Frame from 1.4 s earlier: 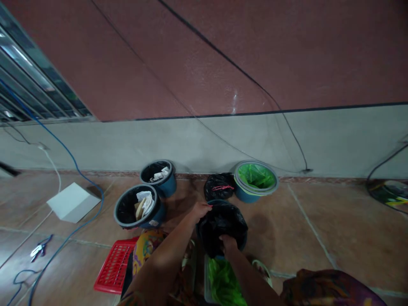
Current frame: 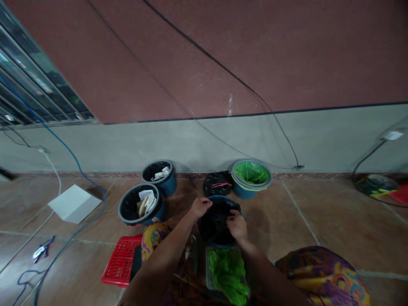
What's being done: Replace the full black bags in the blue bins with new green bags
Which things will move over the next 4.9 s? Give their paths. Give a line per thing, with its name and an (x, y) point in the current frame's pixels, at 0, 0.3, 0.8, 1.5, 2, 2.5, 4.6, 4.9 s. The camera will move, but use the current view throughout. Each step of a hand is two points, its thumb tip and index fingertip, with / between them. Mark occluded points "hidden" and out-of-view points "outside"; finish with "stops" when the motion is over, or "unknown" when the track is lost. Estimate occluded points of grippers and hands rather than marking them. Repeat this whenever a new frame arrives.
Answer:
left hand: (211, 203)/(213, 206) (204, 192)/(206, 195) (190, 192)/(189, 196) (221, 191)/(221, 193) (226, 209)/(227, 199) (226, 195)/(223, 203) (207, 208)/(206, 216) (219, 204)/(219, 209)
right hand: (229, 222)/(227, 214) (239, 207)/(238, 201) (259, 210)/(259, 207) (225, 184)/(221, 183) (221, 191)/(213, 191) (224, 200)/(221, 197) (245, 212)/(239, 211) (233, 204)/(227, 203)

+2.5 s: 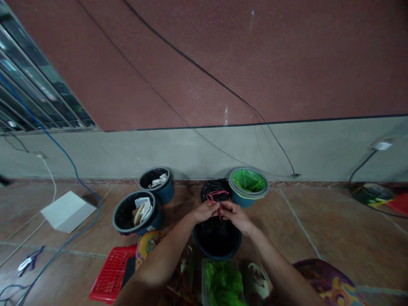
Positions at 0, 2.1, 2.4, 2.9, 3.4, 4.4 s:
left hand: (221, 204)/(219, 213) (203, 217)/(203, 225) (215, 213)/(215, 219) (220, 224)/(221, 224) stops
right hand: (219, 209)/(217, 206) (242, 222)/(236, 220) (229, 213)/(223, 212) (217, 210)/(212, 208) (221, 225)/(214, 223) (223, 226)/(217, 216)

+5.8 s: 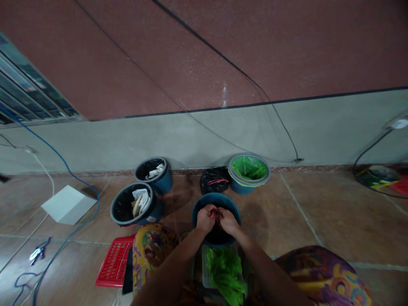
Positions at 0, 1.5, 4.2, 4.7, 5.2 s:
black trash bag with red drawstring: (217, 229) (217, 226) (199, 172) (205, 168) (209, 171)
left hand: (213, 215)/(218, 214) (209, 221)/(212, 224) (185, 173)/(184, 168) (191, 175)/(190, 172) (194, 178)/(194, 175)
right hand: (219, 214)/(213, 216) (227, 213)/(223, 215) unknown

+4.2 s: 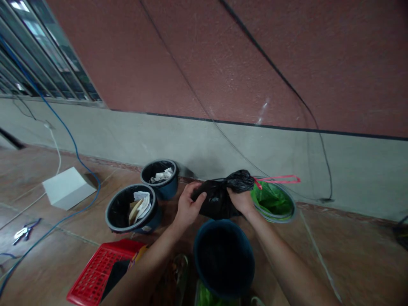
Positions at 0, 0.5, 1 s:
black trash bag with red drawstring: (220, 196) (219, 185) (221, 188)
left hand: (203, 194)/(201, 186) (204, 193)/(203, 188) (207, 196)/(207, 192)

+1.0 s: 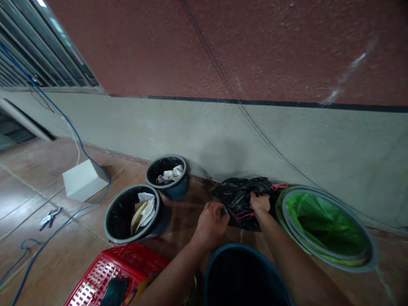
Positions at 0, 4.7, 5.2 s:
black trash bag with red drawstring: (242, 196) (286, 298) (286, 298)
right hand: (252, 192)/(259, 193) outside unknown

